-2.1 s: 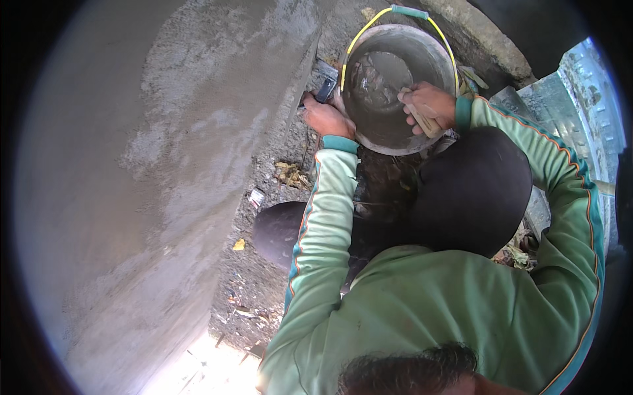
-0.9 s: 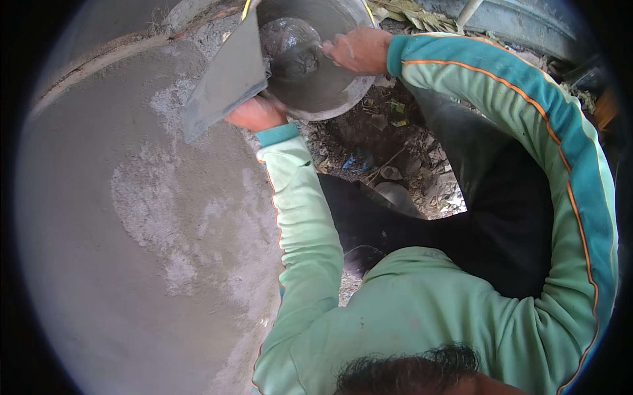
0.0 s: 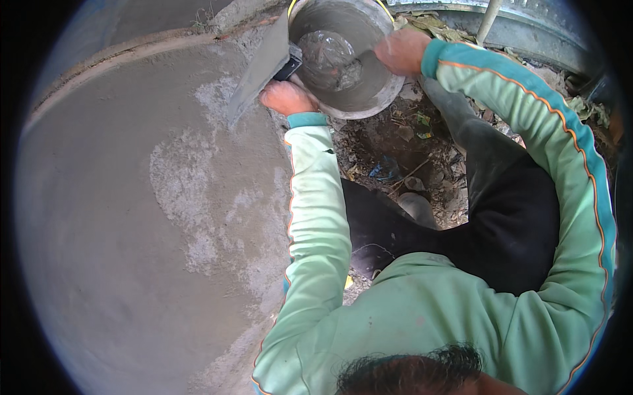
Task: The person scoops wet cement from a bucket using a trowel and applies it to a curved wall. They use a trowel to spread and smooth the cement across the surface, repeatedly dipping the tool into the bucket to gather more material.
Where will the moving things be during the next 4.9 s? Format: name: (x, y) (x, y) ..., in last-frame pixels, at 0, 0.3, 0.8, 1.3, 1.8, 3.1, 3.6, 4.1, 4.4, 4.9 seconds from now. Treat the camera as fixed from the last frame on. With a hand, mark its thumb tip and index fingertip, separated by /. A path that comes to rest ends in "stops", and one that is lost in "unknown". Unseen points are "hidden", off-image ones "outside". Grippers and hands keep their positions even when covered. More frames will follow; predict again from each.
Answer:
pointed trowel with wooden handle: (364, 59) (357, 62) (354, 58) (359, 80) (347, 83) (317, 69) (347, 92) (379, 80) stops
rectangular plastering trowel: (261, 69) (262, 68) (279, 66) (285, 101) (256, 122) (258, 158) (255, 171) (264, 165) (218, 181) (223, 133)
left hand: (272, 71)/(264, 66) (266, 73)/(264, 65) (280, 72)/(277, 65) (284, 107)/(284, 96) (265, 119)/(261, 118) (278, 174)/(274, 154) (273, 185)/(269, 166) (281, 177)/(274, 153) (249, 211)/(242, 186) (204, 384)/(199, 392)
right hand: (382, 55)/(385, 52) (380, 59)/(379, 54) (374, 56)/(374, 53) (388, 87)/(384, 78) (385, 93)/(373, 91) (355, 74)/(338, 63) (366, 81)/(381, 88) (234, 152)/(222, 158) (205, 179)/(199, 184) (227, 120)/(218, 134)

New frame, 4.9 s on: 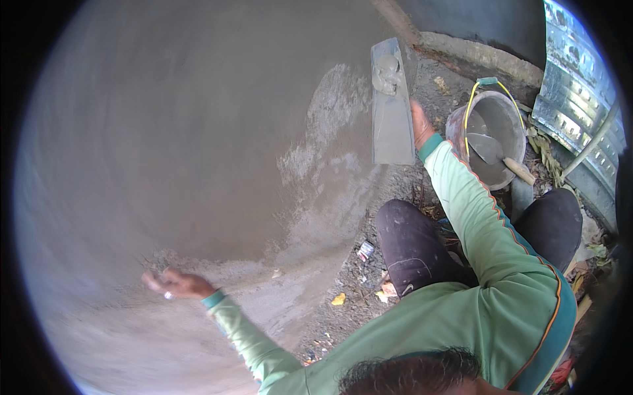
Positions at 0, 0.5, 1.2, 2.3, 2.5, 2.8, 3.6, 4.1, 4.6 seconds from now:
rectangular plastering trowel: (392, 104) (369, 102) (376, 93) (376, 92) (397, 80) (271, 114) (385, 93) (400, 82) (381, 42)
left hand: (165, 271)/(149, 273) (127, 304)/(127, 305) (123, 307)/(124, 307) (124, 309)/(123, 312) (123, 308)/(123, 312) (124, 307)/(122, 313) (124, 299)/(119, 307) (121, 299)/(118, 305) (128, 304)/(128, 312)
right hand: (403, 99)/(387, 101) (368, 98)/(368, 94) (371, 92)/(370, 87) (380, 97)/(377, 95) (399, 76)/(394, 76) (292, 112)/(286, 97) (378, 96)/(379, 90) (400, 80)/(399, 77) (391, 47)/(387, 38)

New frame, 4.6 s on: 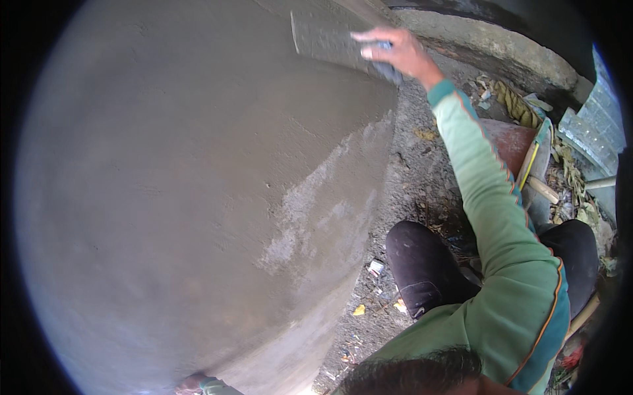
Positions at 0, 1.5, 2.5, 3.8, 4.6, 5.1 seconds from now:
rectangular plastering trowel: (346, 47) (324, 18) outside (182, 271) (191, 277) (178, 272)
right hand: (361, 52)/(353, 39) (340, 23)/(334, 5) (224, 17)/outside (199, 267)/(175, 258) (218, 274)/(192, 259) (190, 258)/(169, 245)

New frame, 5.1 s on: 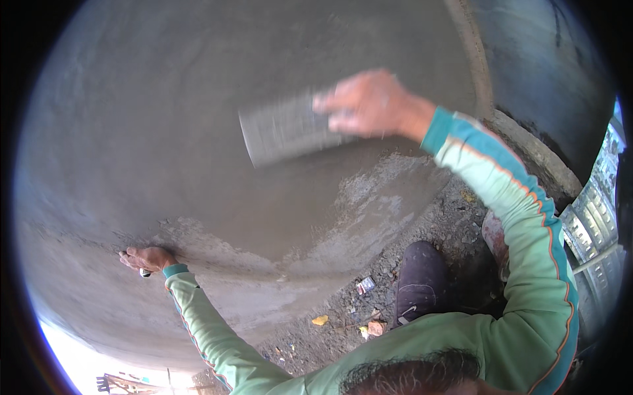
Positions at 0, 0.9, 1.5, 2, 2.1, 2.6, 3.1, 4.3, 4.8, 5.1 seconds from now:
rectangular plastering trowel: (307, 126) (460, 68) (409, 142) (432, 104) (404, 155) (462, 135) (443, 127) (435, 134) (425, 117) (459, 159)
right hand: (338, 123)/(324, 105) (467, 74)/(466, 62) (424, 150)/(422, 134) (442, 118)/(441, 105) (418, 153)/(414, 138) (466, 135)/(463, 133) (454, 137)/(446, 129) (432, 147)/(434, 138) (436, 131)/(440, 121) (459, 158)/(457, 162)

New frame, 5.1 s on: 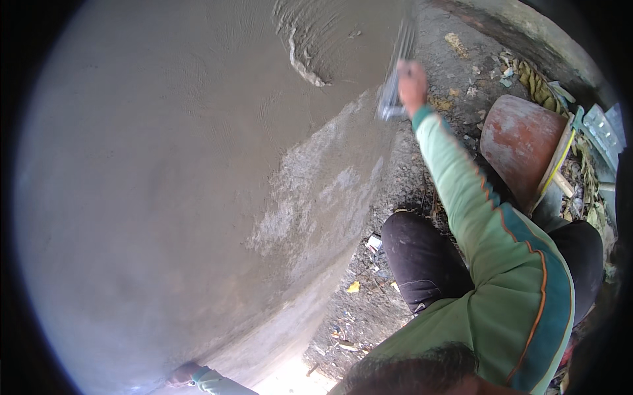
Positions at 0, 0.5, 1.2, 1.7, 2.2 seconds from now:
rectangular plastering trowel: (399, 67) (389, 60) (393, 3) (333, 153) (298, 34)
right hand: (398, 67)/(399, 71) (390, 63)/(383, 60) (399, 8)/outside (353, 149)/(344, 128) (294, 52)/(295, 29)

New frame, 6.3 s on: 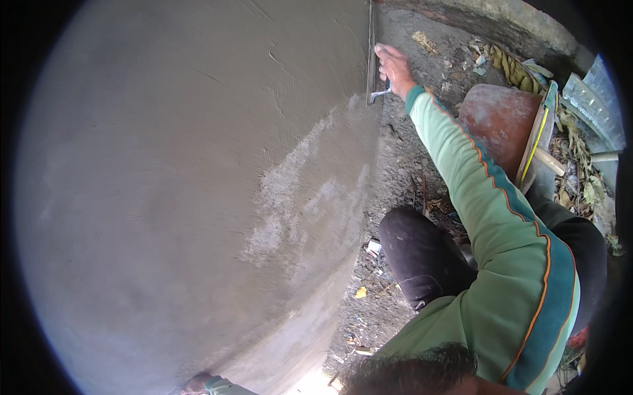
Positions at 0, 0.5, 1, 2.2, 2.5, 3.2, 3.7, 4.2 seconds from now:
rectangular plastering trowel: (373, 51) (337, 54) (381, 63) (233, 83) (366, 75) (220, 219) outside (250, 186)
right hand: (375, 50)/(373, 48) (332, 37)/(335, 32) (376, 55)/(374, 53) (262, 81)/(243, 68) (363, 76)/(363, 64) (251, 212)/(228, 195) (245, 0)/outside (284, 191)/(260, 172)

